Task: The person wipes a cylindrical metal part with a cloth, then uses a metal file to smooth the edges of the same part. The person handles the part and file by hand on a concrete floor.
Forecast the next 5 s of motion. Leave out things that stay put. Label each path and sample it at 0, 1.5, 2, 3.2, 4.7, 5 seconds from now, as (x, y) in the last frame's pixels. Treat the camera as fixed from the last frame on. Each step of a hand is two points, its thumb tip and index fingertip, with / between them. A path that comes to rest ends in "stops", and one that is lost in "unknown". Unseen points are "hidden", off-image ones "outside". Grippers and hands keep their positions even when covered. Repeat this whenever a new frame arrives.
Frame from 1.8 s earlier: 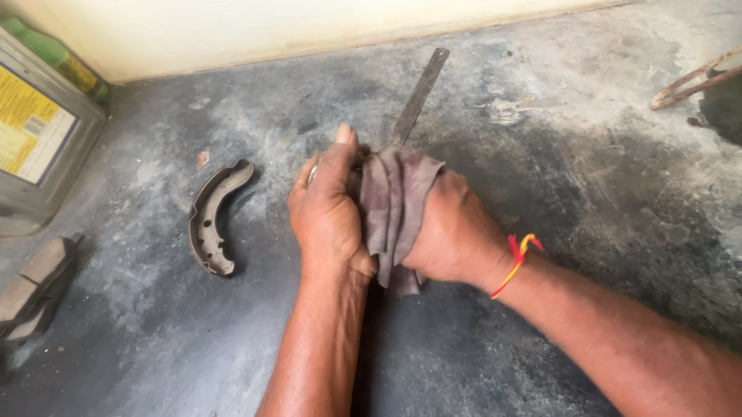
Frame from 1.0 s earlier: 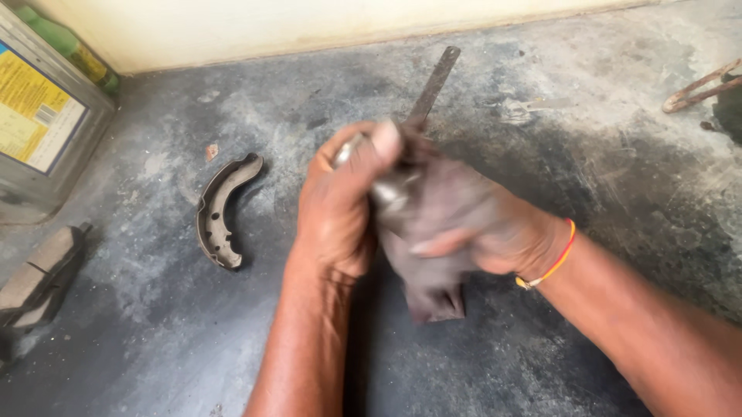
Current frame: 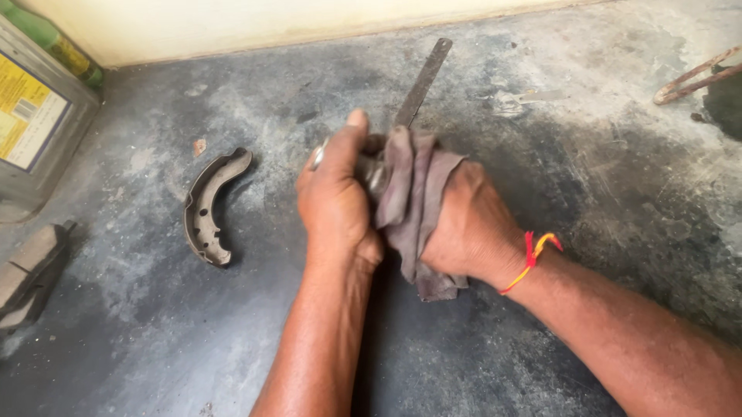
cylindrical metal part: (365, 173) (364, 191) (364, 156) (355, 156) (342, 172) (340, 169)
grey-purple cloth rag: (415, 203) (442, 144) (446, 153) (420, 168) (407, 199) (405, 205)
left hand: (357, 124)/(372, 143) (330, 127)/(383, 158) (366, 128)/(354, 133) (350, 169)/(354, 118) (319, 127)/(342, 139) (314, 123)/(329, 134)
right hand: (386, 203)/(399, 184) (424, 173)/(407, 186) (399, 186)/(394, 170) (378, 241)/(381, 163) (363, 266)/(341, 189) (367, 266)/(348, 235)

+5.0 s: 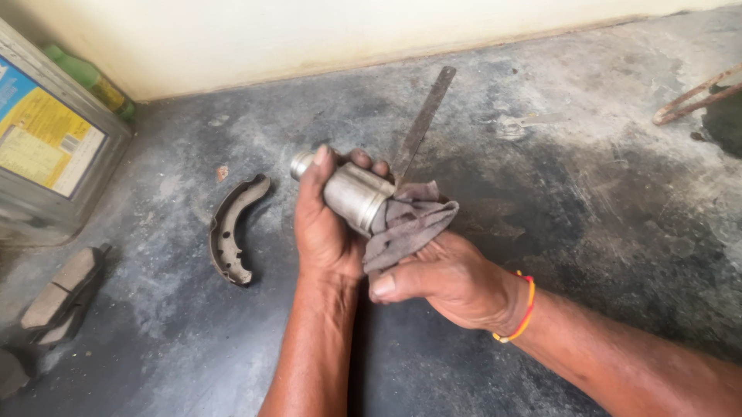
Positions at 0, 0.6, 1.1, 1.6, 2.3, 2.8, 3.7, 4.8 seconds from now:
cylindrical metal part: (348, 192) (347, 180) (356, 171) (352, 171) (349, 169) (346, 168) (380, 178) (381, 176)
grey-purple cloth rag: (408, 225) (401, 215) (410, 217) (408, 201) (404, 216) (400, 219) (425, 219) (417, 222)
left hand: (323, 152)/(337, 160) (311, 151)/(348, 159) (322, 154)/(347, 151) (317, 144)/(365, 148) (313, 139)/(347, 141) (316, 138)/(358, 153) (350, 147)/(394, 157) (350, 143)/(385, 159)
right hand: (373, 283)/(356, 253) (373, 277)/(355, 206) (380, 290)/(364, 232) (393, 255)/(375, 204) (389, 268)/(372, 205) (393, 273)/(370, 205) (414, 257)/(392, 196) (401, 268)/(392, 222)

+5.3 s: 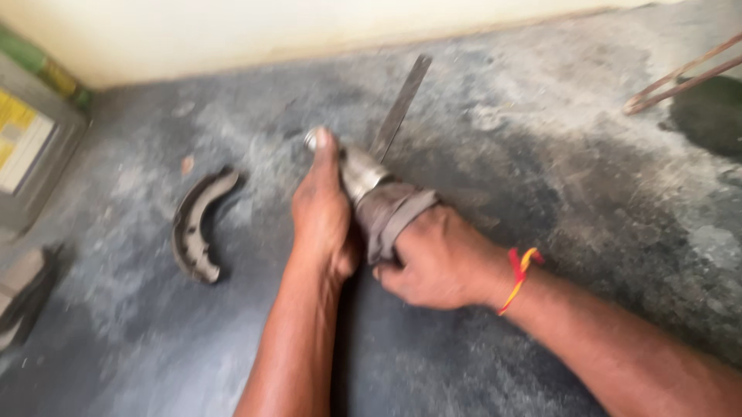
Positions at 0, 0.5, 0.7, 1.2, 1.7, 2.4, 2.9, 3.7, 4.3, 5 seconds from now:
cylindrical metal part: (352, 168) (359, 159) (354, 166) (334, 160) (333, 161) (348, 161) (350, 163) (352, 158) (346, 164) (349, 158)
left hand: (317, 133)/(353, 145) (322, 126)/(371, 137) (331, 142)/(374, 149) (297, 134)/(348, 149) (294, 129)/(345, 141) (327, 130)/(354, 145) (330, 132)/(358, 149) (329, 133)/(363, 144) (317, 135)/(359, 149) (323, 130)/(359, 144)
right hand: (378, 265)/(369, 219) (382, 259)/(382, 235) (414, 234)/(368, 184) (368, 268)/(358, 225) (368, 280)/(355, 207) (368, 270)/(360, 214) (360, 269)/(354, 204) (376, 249)/(368, 226) (360, 277)/(372, 249) (381, 245)/(348, 203)

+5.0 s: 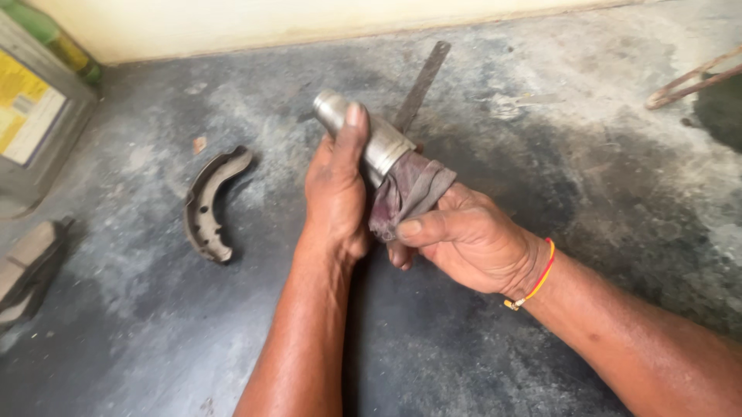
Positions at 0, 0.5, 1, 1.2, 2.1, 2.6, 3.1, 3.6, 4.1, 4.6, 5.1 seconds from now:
cylindrical metal part: (371, 139) (377, 143) (378, 145) (368, 139) (360, 149) (356, 146) (365, 142) (341, 139) (354, 145) (357, 144) (374, 128)
grey-purple cloth rag: (408, 195) (411, 195) (408, 194) (417, 179) (402, 201) (398, 199) (416, 186) (388, 200) (401, 197) (402, 196) (418, 181)
left hand: (348, 108)/(380, 126) (357, 108)/(394, 136) (362, 113)/(381, 142) (346, 103)/(380, 119) (336, 110)/(369, 132) (326, 105)/(365, 124) (335, 117)/(381, 120) (307, 106)/(351, 122) (333, 110)/(359, 135) (332, 108)/(365, 131) (351, 114)/(380, 124)
right hand: (404, 227)/(369, 185) (380, 253)/(369, 180) (397, 255)/(368, 178) (454, 175)/(388, 156) (386, 268)/(391, 234) (387, 267)/(397, 247) (422, 210)/(389, 180) (380, 267)/(378, 239) (387, 258)/(382, 228) (390, 256)/(385, 227) (430, 196)/(391, 164)

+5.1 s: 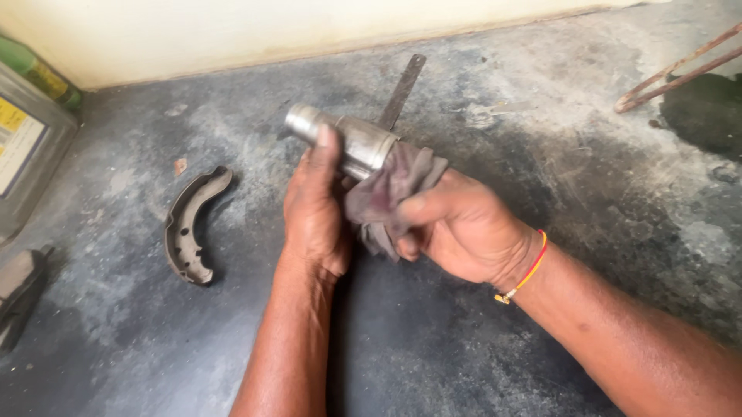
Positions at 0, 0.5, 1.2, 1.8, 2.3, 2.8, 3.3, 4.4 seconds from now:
cylindrical metal part: (349, 142) (316, 157) (320, 149) (336, 159) (328, 156) (350, 159) (327, 160) (323, 158)
grey-purple cloth rag: (392, 195) (369, 214) (374, 212) (377, 215) (374, 209) (384, 219) (369, 220) (377, 212)
left hand: (323, 132)/(358, 137) (280, 123)/(339, 142) (287, 116)/(338, 138) (318, 125)/(354, 156) (302, 129)/(348, 139) (339, 127)/(370, 159) (303, 126)/(343, 147) (300, 123)/(343, 130)
right hand: (403, 210)/(366, 178) (372, 268)/(361, 239) (380, 270)/(376, 253) (380, 274)/(383, 255) (370, 273)/(336, 207) (391, 258)/(394, 244) (377, 276)/(371, 256) (371, 269)/(350, 247)

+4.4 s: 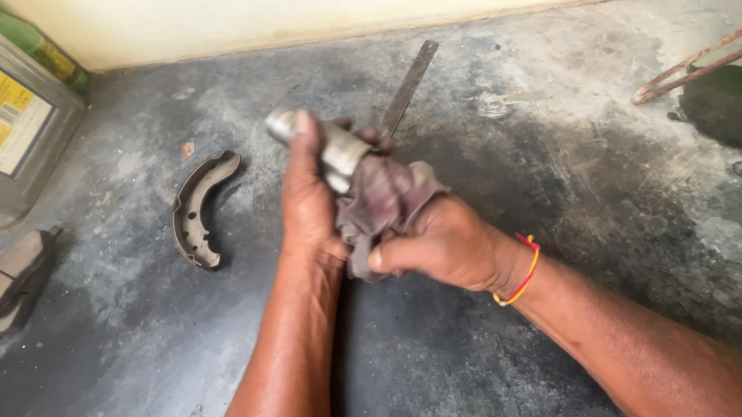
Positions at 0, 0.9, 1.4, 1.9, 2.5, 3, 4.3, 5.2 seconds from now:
cylindrical metal part: (328, 148) (336, 149) (337, 146) (332, 153) (352, 150) (351, 150) (329, 154) (317, 158)
grey-purple cloth rag: (383, 203) (377, 214) (377, 212) (387, 203) (394, 210) (392, 210) (396, 194) (402, 197)
left hand: (306, 111)/(349, 120) (318, 115)/(345, 143) (315, 113)/(351, 138) (311, 121)/(348, 130) (348, 119)/(365, 144) (339, 117)/(360, 140) (286, 127)/(328, 135) (272, 119)/(320, 135)
right hand: (377, 260)/(355, 238) (391, 262)/(391, 236) (386, 263)/(381, 232) (382, 260)/(337, 196) (382, 251)/(375, 219) (380, 252)/(369, 214) (404, 221)/(393, 218) (393, 233)/(383, 226)

